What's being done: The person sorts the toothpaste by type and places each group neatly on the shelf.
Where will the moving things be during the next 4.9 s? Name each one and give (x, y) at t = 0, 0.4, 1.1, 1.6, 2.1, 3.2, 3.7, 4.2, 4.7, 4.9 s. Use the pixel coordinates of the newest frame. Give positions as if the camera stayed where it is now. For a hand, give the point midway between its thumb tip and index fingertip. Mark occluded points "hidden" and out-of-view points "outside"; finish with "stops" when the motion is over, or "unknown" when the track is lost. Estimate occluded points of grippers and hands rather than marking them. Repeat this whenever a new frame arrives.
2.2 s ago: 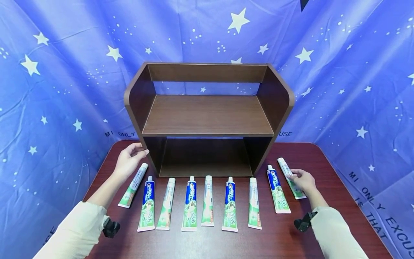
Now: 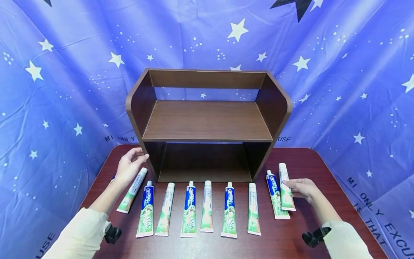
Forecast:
white and green toothpaste tube: (286, 186) (282, 188) (274, 192) (275, 193) (273, 189) (266, 182) (258, 172) (245, 161) (244, 145) (244, 139)
right hand: (288, 185) (284, 186) (276, 191) (278, 192) (278, 188) (267, 180) (258, 168) (245, 158) (245, 140) (245, 133)

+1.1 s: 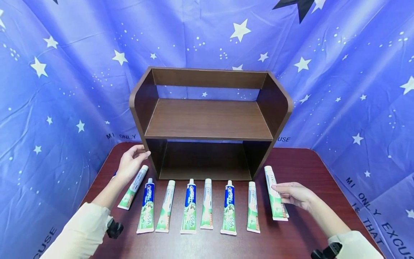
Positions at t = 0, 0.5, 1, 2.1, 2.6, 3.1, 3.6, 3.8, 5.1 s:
white and green toothpaste tube: (274, 191) (275, 191) (273, 187) (266, 179) (258, 170) (246, 159) (245, 143) (245, 137) (245, 119)
right hand: (275, 190) (278, 190) (277, 186) (267, 177) (259, 166) (246, 156) (246, 139) (246, 132) (250, 116)

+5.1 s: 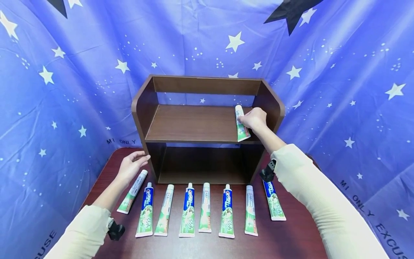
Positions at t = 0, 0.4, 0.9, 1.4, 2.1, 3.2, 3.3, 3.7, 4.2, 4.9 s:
right hand: (245, 120) (246, 118) (250, 118) (246, 118) (246, 115) (261, 153) (261, 156) (265, 168) (270, 176) (276, 186)

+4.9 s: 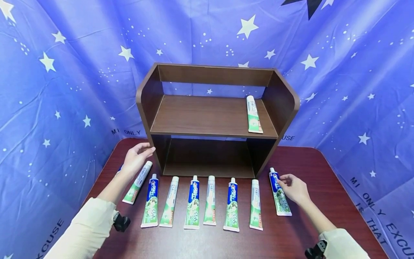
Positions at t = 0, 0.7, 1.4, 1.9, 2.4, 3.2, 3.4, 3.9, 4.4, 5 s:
blue and green Crest toothpaste tube: (278, 193) (278, 193) (279, 193) (278, 193) (278, 193) (277, 195) (278, 197) (278, 201) (274, 199) (267, 191)
right hand: (284, 182) (284, 186) (283, 189) (283, 192) (282, 193) (281, 195) (281, 197) (279, 201) (275, 198) (267, 191)

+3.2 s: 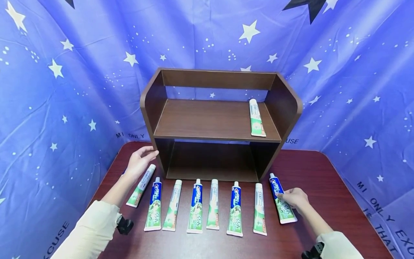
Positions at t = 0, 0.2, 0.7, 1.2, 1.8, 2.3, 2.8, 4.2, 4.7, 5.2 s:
blue and green Crest toothpaste tube: (281, 199) (281, 201) (282, 205) (277, 203) (269, 195) (262, 189) (251, 184) (240, 167) (239, 162) (241, 162)
right hand: (285, 199) (285, 201) (283, 206) (279, 202) (271, 195) (262, 188) (252, 183) (244, 165) (242, 159) (244, 162)

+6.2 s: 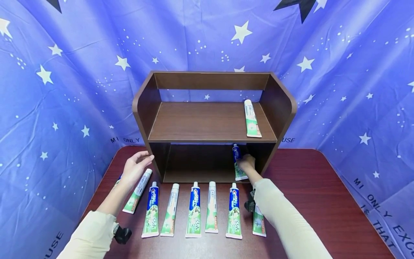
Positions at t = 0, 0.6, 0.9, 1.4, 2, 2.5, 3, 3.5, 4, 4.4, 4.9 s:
right hand: (244, 162) (245, 161) (245, 162) (244, 162) (241, 162) (244, 172) (259, 194) (262, 204) (260, 203) (259, 206) (255, 207)

